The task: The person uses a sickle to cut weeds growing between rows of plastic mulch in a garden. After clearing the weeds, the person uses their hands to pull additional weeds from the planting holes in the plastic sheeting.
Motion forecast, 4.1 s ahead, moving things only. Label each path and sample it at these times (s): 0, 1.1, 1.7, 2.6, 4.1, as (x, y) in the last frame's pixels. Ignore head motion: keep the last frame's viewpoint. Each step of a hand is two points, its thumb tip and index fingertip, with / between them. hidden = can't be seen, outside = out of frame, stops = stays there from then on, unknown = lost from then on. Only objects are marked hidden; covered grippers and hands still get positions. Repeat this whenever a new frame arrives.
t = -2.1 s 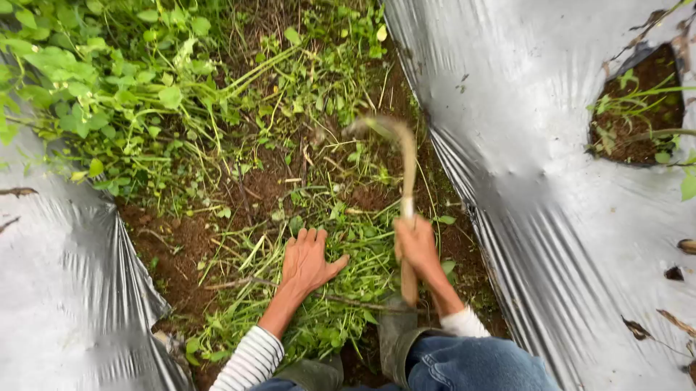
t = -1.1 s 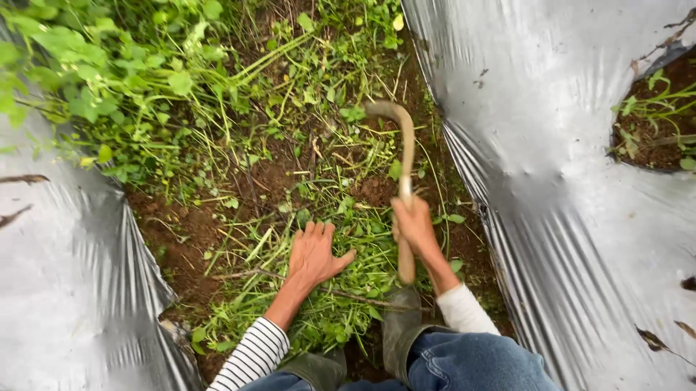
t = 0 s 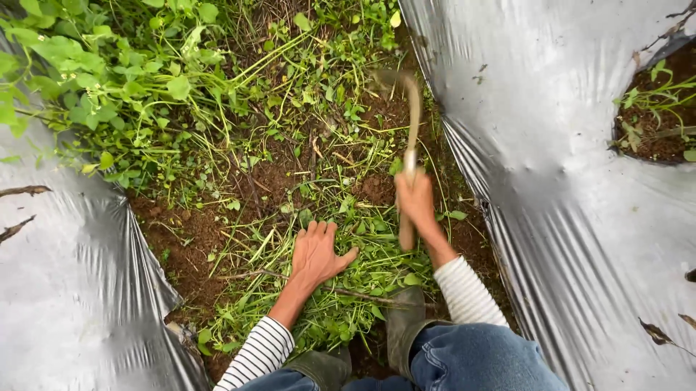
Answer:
sickle with wooden handle: (411, 148) (433, 116) (413, 172) (416, 160) (400, 118)
left hand: (358, 251)/(333, 235) (357, 251)/(332, 234) (357, 250)/(333, 234) (352, 247)/(330, 232) (337, 237)/(316, 218)
right hand: (401, 176)/(400, 179) (401, 150)/(398, 149) (396, 203)/(396, 218) (400, 193)/(399, 198) (373, 168)/(375, 169)

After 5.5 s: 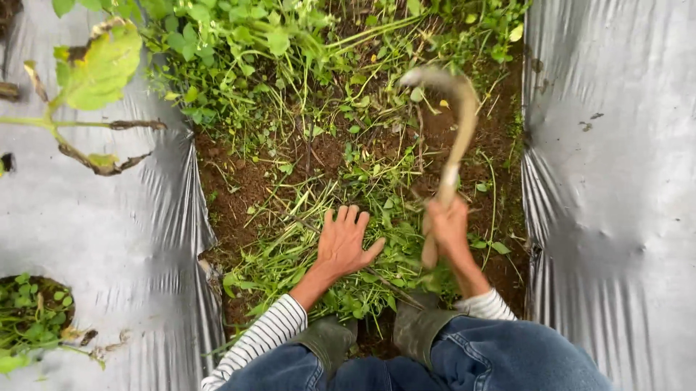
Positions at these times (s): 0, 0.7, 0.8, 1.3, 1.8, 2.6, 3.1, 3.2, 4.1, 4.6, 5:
sickle with wooden handle: (455, 160) (438, 170) (473, 155) (438, 141) (415, 183) (445, 187) (514, 162) (495, 145) (444, 159) (457, 162) (456, 162)
left hand: (382, 241)/(361, 219) (382, 240)/(366, 216) (382, 239)/(367, 214) (381, 236)/(365, 214) (375, 231)/(360, 212) stops
right hand: (427, 202)/(428, 201) (417, 216)/(420, 213) (434, 193)/(437, 189) (412, 182)/(414, 181) (408, 229)/(410, 229) (429, 232)/(427, 229) (464, 198)/(467, 196) (451, 193)/(451, 188) (423, 200)/(425, 192) (431, 207)/(433, 199) (430, 205)/(432, 201)

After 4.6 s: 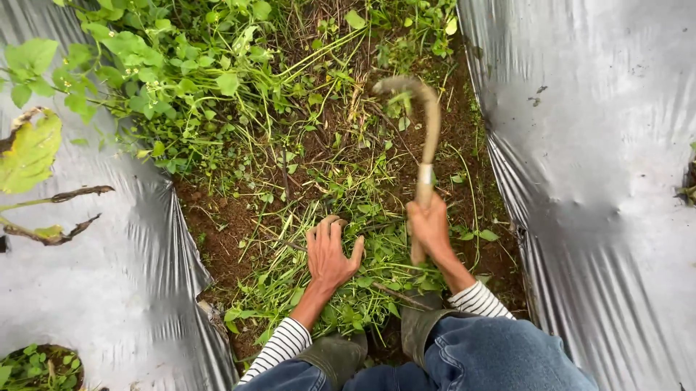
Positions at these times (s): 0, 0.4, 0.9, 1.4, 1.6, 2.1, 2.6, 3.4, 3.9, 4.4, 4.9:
sickle with wooden handle: (427, 159) (425, 158) (439, 132) (405, 142) (412, 164) (442, 140) (441, 138) (498, 138) (458, 145) (442, 155) (453, 147)
right hand: (411, 207)/(413, 199) (410, 206)/(411, 201) (412, 181)/(413, 177) (396, 183)/(398, 186) (409, 211)/(410, 210) (418, 186)/(418, 185) (416, 187)/(419, 184) (450, 173)/(450, 169) (441, 179)/(432, 185) (431, 189)/(424, 198) (442, 183)/(431, 193)

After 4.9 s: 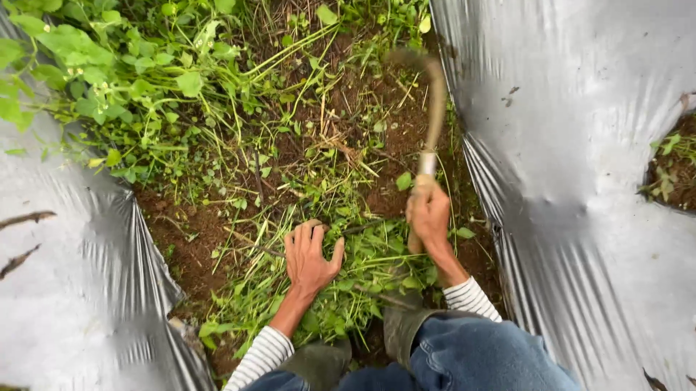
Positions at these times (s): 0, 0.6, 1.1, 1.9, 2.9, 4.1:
sickle with wooden handle: (430, 148) (459, 131) (418, 154) (419, 150) (455, 131) (451, 119)
right hand: (420, 184)/(409, 194) (439, 166)/(420, 181) (414, 184)/(403, 200) (417, 179)/(403, 198) (435, 164)/(418, 177) (432, 152)/(417, 165)

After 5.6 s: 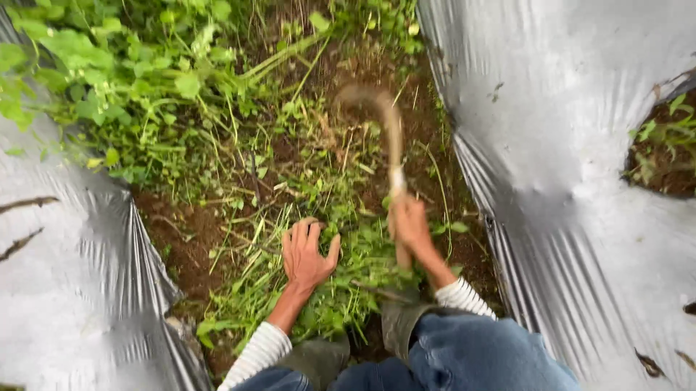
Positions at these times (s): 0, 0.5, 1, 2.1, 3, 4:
sickle with wooden handle: (396, 164) (463, 137) (453, 102) (448, 113) (444, 107) (443, 140)
right hand: (392, 199)/(386, 217) (441, 172)/(431, 184) (433, 135)/(425, 144) (434, 146)/(432, 158) (430, 140)/(423, 153) (427, 173)/(421, 184)

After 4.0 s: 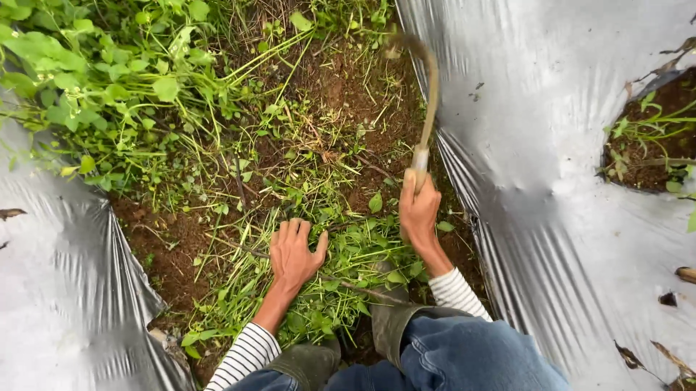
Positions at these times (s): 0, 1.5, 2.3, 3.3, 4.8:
sickle with wooden handle: (424, 142) (434, 139) (413, 123) (424, 162) (396, 160)
right hand: (409, 175)/(403, 187) (415, 172)/(408, 179) (400, 156)/(389, 166) (418, 193)/(403, 213) (395, 185)/(380, 207)

